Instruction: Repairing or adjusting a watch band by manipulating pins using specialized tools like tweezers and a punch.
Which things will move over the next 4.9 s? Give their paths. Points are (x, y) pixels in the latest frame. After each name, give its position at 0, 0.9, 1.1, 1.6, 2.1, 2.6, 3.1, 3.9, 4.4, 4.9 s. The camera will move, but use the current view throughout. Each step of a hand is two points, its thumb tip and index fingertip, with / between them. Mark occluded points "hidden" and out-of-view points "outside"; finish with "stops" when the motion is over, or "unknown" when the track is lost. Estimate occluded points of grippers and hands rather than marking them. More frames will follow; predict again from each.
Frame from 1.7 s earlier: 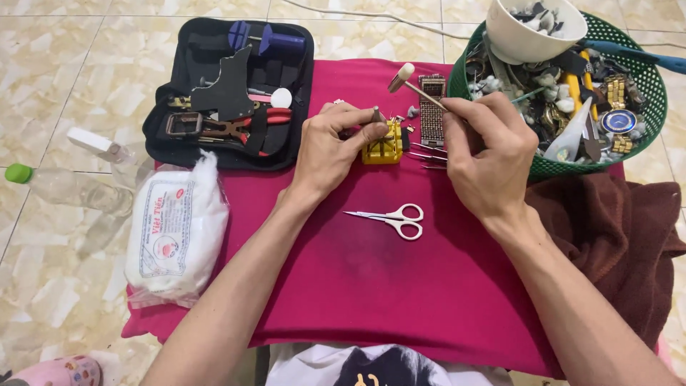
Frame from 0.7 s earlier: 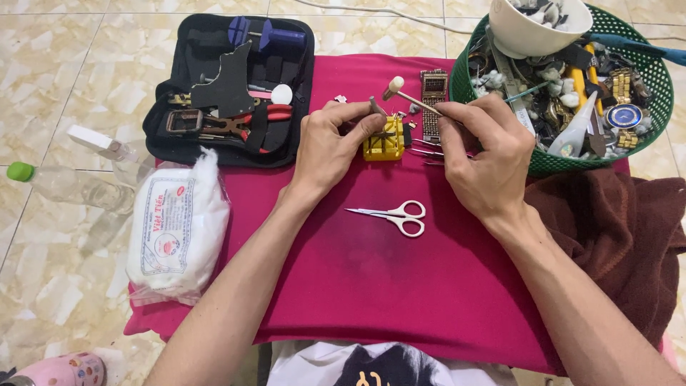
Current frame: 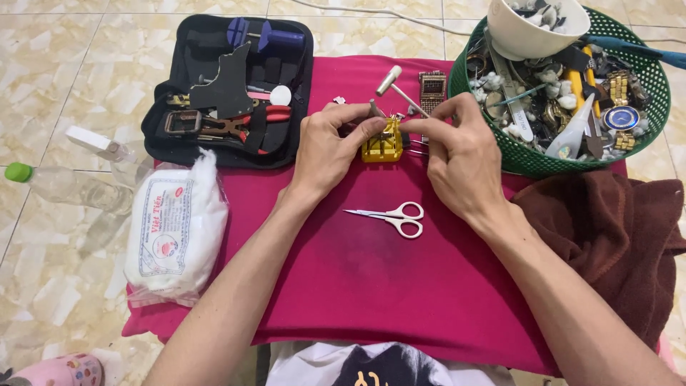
small watchmaker's hammer: (412, 102) (401, 113) (401, 113) (399, 113) (397, 114) (397, 115) (396, 116) stops
right hand: (436, 127)/(403, 127) (425, 131)/(393, 132) (427, 131)/(391, 131) (427, 131)/(391, 131) (425, 133)/(390, 132) (427, 136)/(392, 131) (427, 137)/(391, 133) stops

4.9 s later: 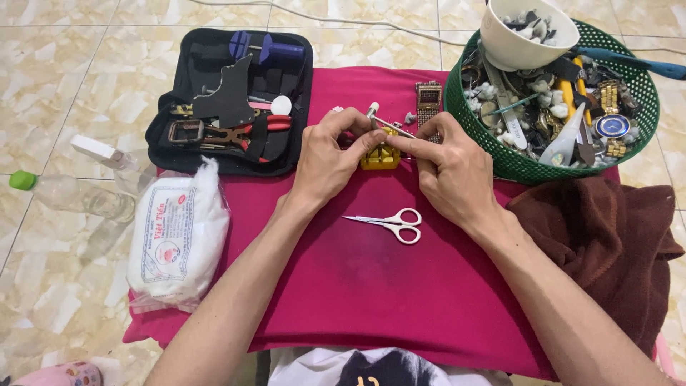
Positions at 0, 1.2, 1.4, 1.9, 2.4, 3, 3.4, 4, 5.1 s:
small watchmaker's hammer: (392, 127) (392, 126) (393, 126) (392, 126) (392, 126) (405, 118) (413, 123) (425, 113) (405, 118)
right hand: (424, 149)/(390, 141) (425, 149)/(391, 141) (425, 149)/(391, 141) (424, 148)/(391, 141) (424, 147)/(391, 141) (433, 134)/(415, 116) (437, 132)/(428, 128) (445, 123)/(439, 119) (431, 142)/(394, 135)

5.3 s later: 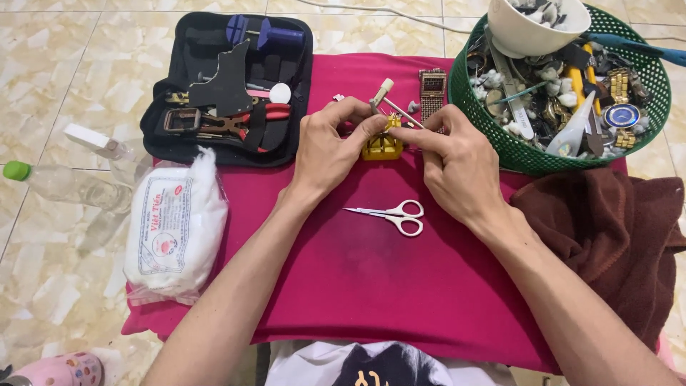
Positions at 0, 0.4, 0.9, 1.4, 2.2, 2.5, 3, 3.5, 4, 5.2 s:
small watchmaker's hammer: (403, 112) (402, 114) (401, 115) (401, 117) (400, 117) (399, 116) (398, 118) (396, 118) (397, 119) (417, 107)
right hand: (431, 138)/(396, 133) (431, 142)/(395, 135) (429, 142)/(393, 132) (428, 144)/(393, 132) (427, 142)/(393, 132) (428, 142)/(395, 134) (428, 142)/(395, 132) (427, 142)/(393, 133) (426, 141)/(391, 133) (438, 122)/(425, 111)

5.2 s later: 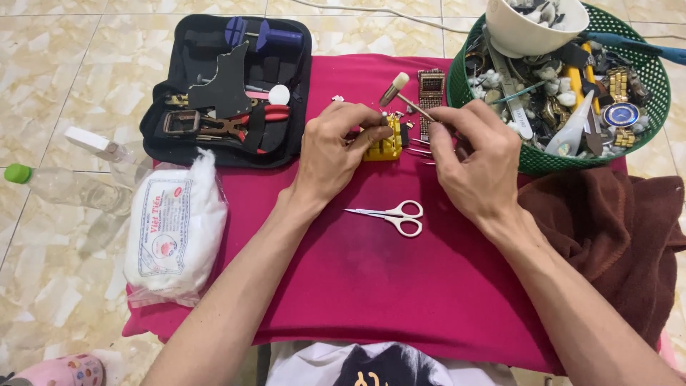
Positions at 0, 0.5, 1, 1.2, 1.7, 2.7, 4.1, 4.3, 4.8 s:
small watchmaker's hammer: (417, 107) (426, 103) (403, 118) (402, 119) (402, 120) (402, 121) (427, 108) (421, 112) (413, 112)
right hand: (439, 122)/(426, 111) (448, 118)/(436, 104) (432, 140)/(396, 138) (430, 142)/(398, 138) (431, 145)/(397, 136) (430, 144)/(397, 137) (450, 115)/(446, 110) (444, 119)/(440, 116) (432, 120)/(427, 117)

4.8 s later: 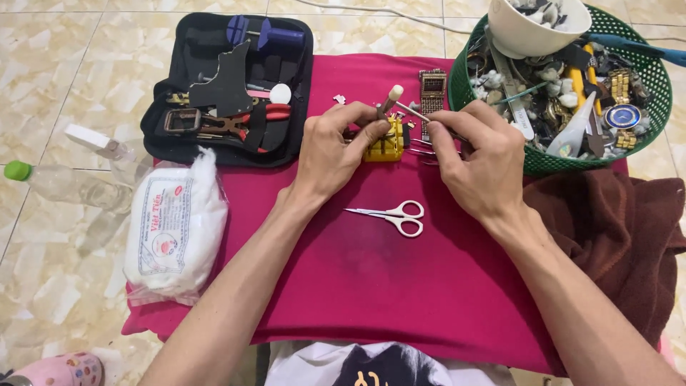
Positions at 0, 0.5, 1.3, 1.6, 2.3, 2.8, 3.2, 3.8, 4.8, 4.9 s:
small watchmaker's hammer: (415, 113) (415, 116) (415, 118) (414, 118) (420, 111) (419, 112) (418, 114) (424, 110) (434, 111) (435, 101)
right hand: (434, 121)/(429, 118) (437, 127)/(430, 121) (435, 126)/(430, 121) (435, 126)/(430, 121) (443, 121)/(434, 116) (441, 121)/(434, 115) (440, 122)/(434, 117) (446, 119)/(437, 114) (455, 119)/(447, 119) (457, 110)/(450, 108)

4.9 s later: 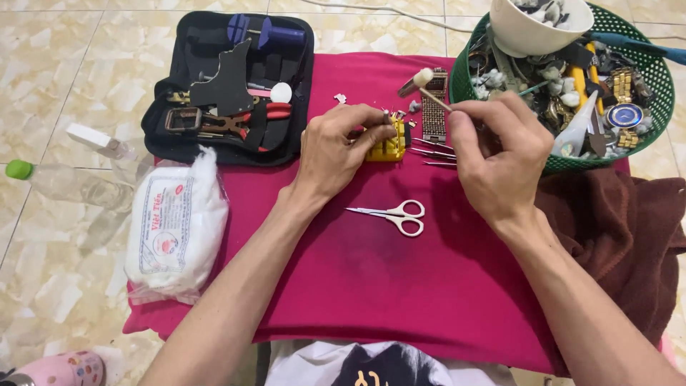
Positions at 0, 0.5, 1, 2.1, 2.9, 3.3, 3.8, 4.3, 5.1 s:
small watchmaker's hammer: (435, 100) (432, 103) (429, 105) (426, 109) (422, 115) stops
right hand: (458, 108)/(450, 106) (454, 113)/(447, 111) (451, 115)/(444, 113) (449, 118)/(442, 116) (446, 120)/(437, 116) stops

